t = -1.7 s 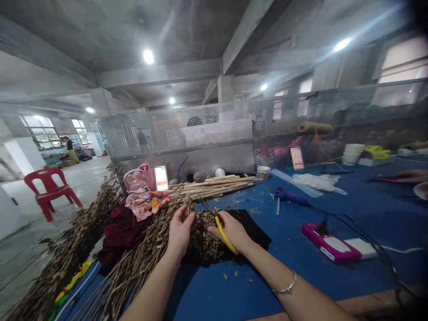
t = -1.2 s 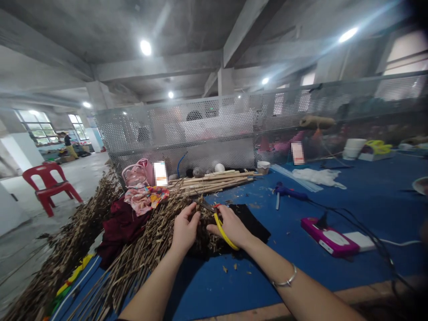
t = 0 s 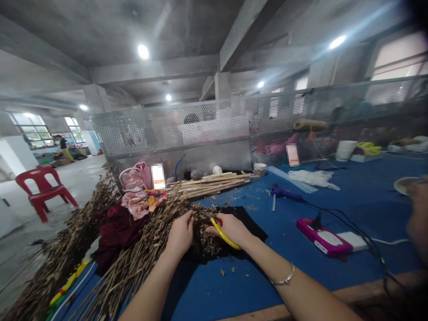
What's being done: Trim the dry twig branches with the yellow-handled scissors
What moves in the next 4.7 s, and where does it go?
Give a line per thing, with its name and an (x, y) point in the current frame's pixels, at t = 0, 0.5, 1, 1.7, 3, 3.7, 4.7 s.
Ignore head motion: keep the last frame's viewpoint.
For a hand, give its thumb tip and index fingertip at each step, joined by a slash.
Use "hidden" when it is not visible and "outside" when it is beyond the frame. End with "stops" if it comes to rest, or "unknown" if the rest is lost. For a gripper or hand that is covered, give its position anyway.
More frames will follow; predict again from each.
left hand: (192, 218)/(194, 211) (192, 216)/(195, 212) (192, 218)/(195, 213) (192, 218)/(197, 213) (190, 209)/(191, 207) (201, 215)/(202, 212) (189, 211)/(188, 209)
right hand: (207, 230)/(218, 227) (208, 226)/(219, 224) (207, 230)/(217, 226) (206, 231)/(214, 220) (205, 233)/(212, 218) (203, 231)/(213, 220) (206, 225)/(214, 224)

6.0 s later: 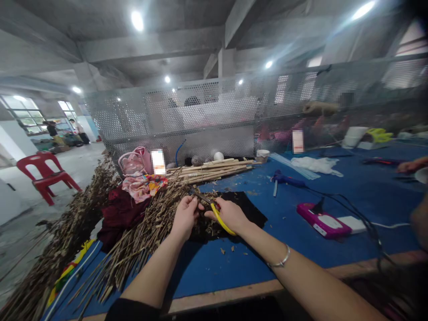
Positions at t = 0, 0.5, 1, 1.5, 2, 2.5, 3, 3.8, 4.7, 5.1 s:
left hand: (199, 197)/(195, 203) (198, 198)/(196, 203) (198, 200)/(197, 205) (197, 198)/(197, 192) (191, 193)/(190, 191) (201, 198)/(198, 199) (202, 199)/(198, 200) (196, 196)/(192, 197) (202, 200)/(201, 200) (205, 201)/(204, 202)
right hand: (205, 213)/(217, 210) (205, 213)/(216, 208) (207, 213)/(218, 212) (207, 209)/(219, 208) (206, 213)/(214, 201) (205, 215)/(212, 201) (205, 214)/(217, 207) (205, 215)/(213, 204) stops

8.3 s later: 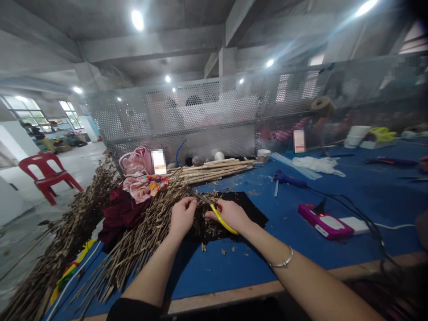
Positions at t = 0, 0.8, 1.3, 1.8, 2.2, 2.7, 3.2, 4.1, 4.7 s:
yellow-handled scissors: (213, 208) (214, 207) (213, 210) (214, 206) (221, 197) (221, 197) (212, 208) stops
dry twig branch: (199, 201) (202, 201) (202, 204) (202, 204) (210, 211) (213, 215) (197, 200) stops
left hand: (196, 201)/(198, 202) (201, 200)/(197, 199) (202, 200)/(200, 201) (202, 201)/(198, 202) (213, 214)/(213, 211) (215, 216)/(218, 224) (197, 198)/(200, 202) (198, 201)/(201, 210) (197, 200)/(200, 205)
right hand: (207, 214)/(219, 213) (206, 215)/(213, 205) (204, 215)/(213, 205) (209, 210)/(218, 211) (212, 209)/(215, 206) (214, 208)/(216, 205) (205, 219)/(211, 204) (204, 217)/(214, 208) (205, 220)/(211, 206)

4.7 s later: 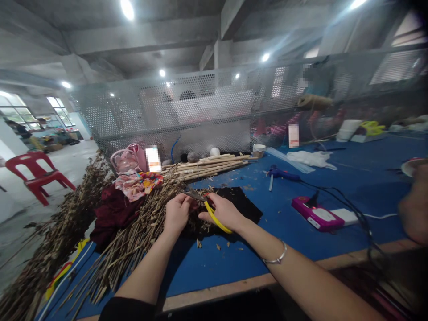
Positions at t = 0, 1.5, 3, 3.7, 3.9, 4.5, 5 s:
yellow-handled scissors: (207, 206) (207, 208) (221, 190) (219, 193) stops
left hand: (192, 197)/(195, 202) (191, 199)/(192, 208) (203, 219)/(200, 218) (172, 207)/(166, 211) (169, 200)/(168, 203) (162, 200)/(160, 195) (175, 200)/(176, 201)
right hand: (200, 216)/(206, 202) (200, 214)/(212, 211) (213, 195)/(222, 200) (213, 197)/(221, 201) (213, 198)/(221, 201) (212, 198)/(221, 200) (209, 200)/(220, 202)

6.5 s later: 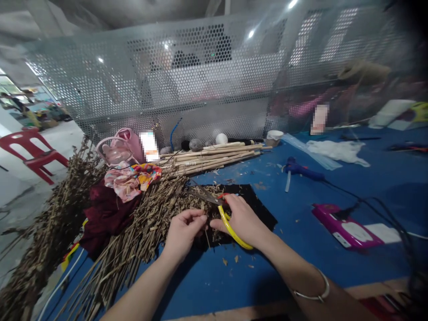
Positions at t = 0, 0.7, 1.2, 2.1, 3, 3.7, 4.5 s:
left hand: (207, 216)/(207, 215) (210, 225)/(208, 225) (210, 220)/(207, 221) (208, 220)/(206, 219) (205, 215)/(202, 214) stops
right hand: (214, 221)/(220, 203) (212, 227)/(225, 216) (213, 222)/(225, 216) (211, 227)/(219, 213) (210, 231)/(219, 212) (208, 226)/(222, 217) (205, 229)/(217, 212)

